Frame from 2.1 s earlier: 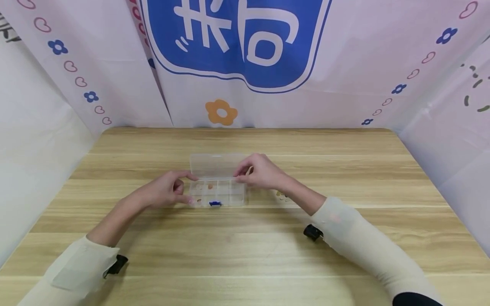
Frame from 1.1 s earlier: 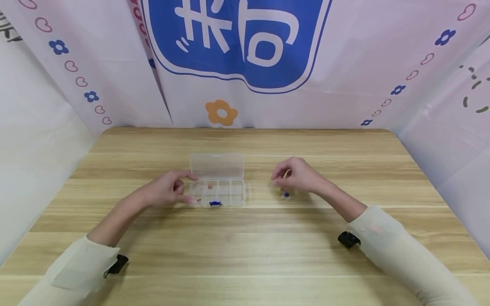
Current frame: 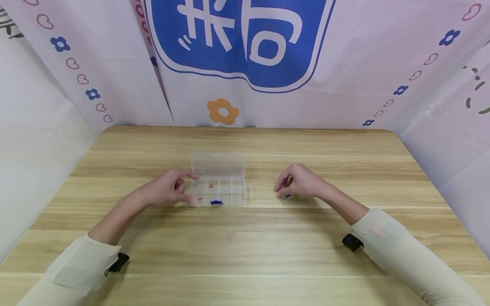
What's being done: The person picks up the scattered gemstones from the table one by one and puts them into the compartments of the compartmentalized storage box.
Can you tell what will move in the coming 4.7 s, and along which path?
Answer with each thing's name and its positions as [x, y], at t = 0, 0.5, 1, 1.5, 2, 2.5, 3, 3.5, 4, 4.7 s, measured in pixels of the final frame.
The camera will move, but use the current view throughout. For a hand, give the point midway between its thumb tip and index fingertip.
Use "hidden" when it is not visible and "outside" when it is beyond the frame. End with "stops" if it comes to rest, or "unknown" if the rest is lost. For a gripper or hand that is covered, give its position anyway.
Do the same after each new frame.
small yellow gemstone: [278, 194] [276, 193] [272, 188] [269, 186] [268, 185] [265, 185] [261, 186] [256, 186] [250, 186] [235, 185]
right hand: [270, 194] [269, 192] [267, 187] [263, 186] [261, 185] [258, 185] [255, 185] [250, 186] [243, 184] [228, 185]

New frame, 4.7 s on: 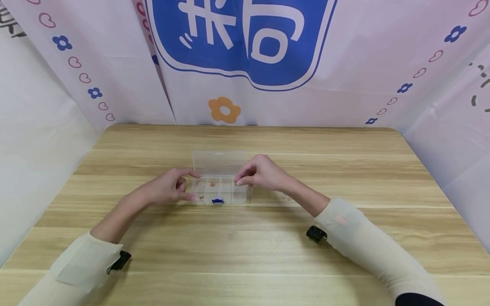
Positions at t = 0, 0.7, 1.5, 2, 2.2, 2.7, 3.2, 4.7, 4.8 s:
small yellow gemstone: [236, 184] [225, 185] [214, 189] [213, 195] stops
right hand: [229, 184] [219, 185] [208, 189] [204, 190] [204, 189] [219, 184] [242, 179] [279, 188] [279, 189]

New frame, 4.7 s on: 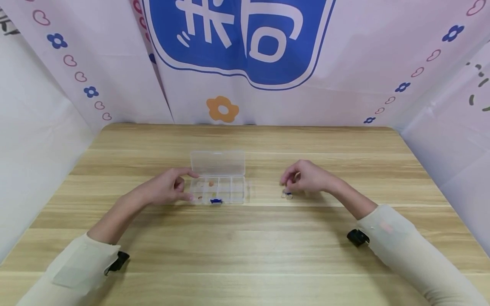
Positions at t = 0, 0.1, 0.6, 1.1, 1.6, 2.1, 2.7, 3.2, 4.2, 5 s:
round dark blue gemstone: [288, 193] [288, 193] [288, 190] [286, 187] [283, 182] [281, 181] [277, 182] [274, 181] [264, 179] [256, 179]
right hand: [278, 188] [278, 189] [280, 191] [279, 188] [278, 183] [277, 182] [271, 182] [268, 181] [256, 179] [249, 178]

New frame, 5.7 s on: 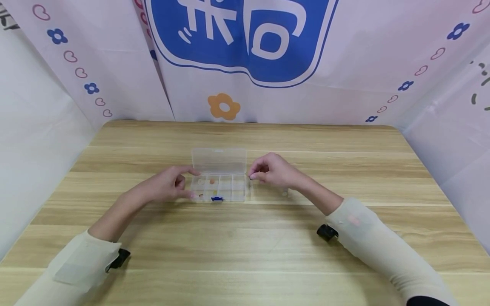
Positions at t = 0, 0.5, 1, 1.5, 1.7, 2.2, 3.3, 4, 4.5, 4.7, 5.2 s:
round dark blue gemstone: [250, 178] [243, 177] [235, 178] [230, 178] [228, 178] [224, 178] stops
right hand: [244, 178] [236, 177] [228, 178] [224, 178] [222, 178] [219, 178] [243, 177] [265, 182] [273, 186] [276, 187] [278, 188]

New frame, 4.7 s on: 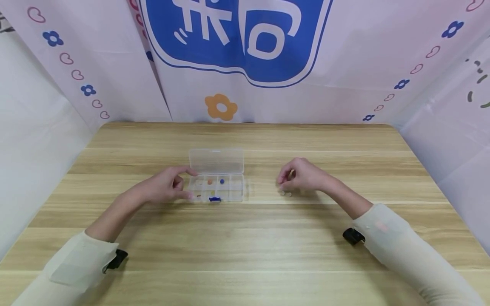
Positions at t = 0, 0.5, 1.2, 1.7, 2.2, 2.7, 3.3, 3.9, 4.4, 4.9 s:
small pale lilac gemstone: [284, 190] [282, 188] [278, 185] [276, 183] [274, 182] [272, 182] [268, 180] [267, 180] [264, 179] [253, 178]
right hand: [273, 187] [276, 188] [273, 184] [270, 181] [268, 181] [265, 181] [262, 180] [259, 180] [257, 180] [245, 180]

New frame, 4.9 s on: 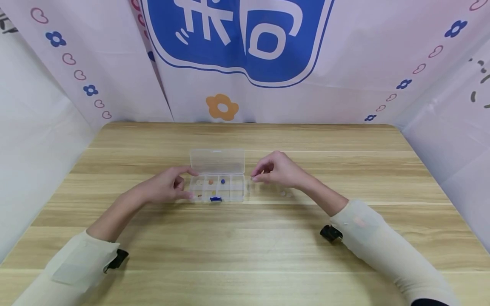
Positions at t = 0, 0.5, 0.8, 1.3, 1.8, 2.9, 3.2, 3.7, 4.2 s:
small pale lilac gemstone: [253, 178] [242, 181] [237, 183] [227, 187] [224, 189] [224, 194] stops
right hand: [246, 180] [235, 182] [230, 185] [221, 188] [217, 190] [255, 179] [265, 182] [273, 191] [276, 194]

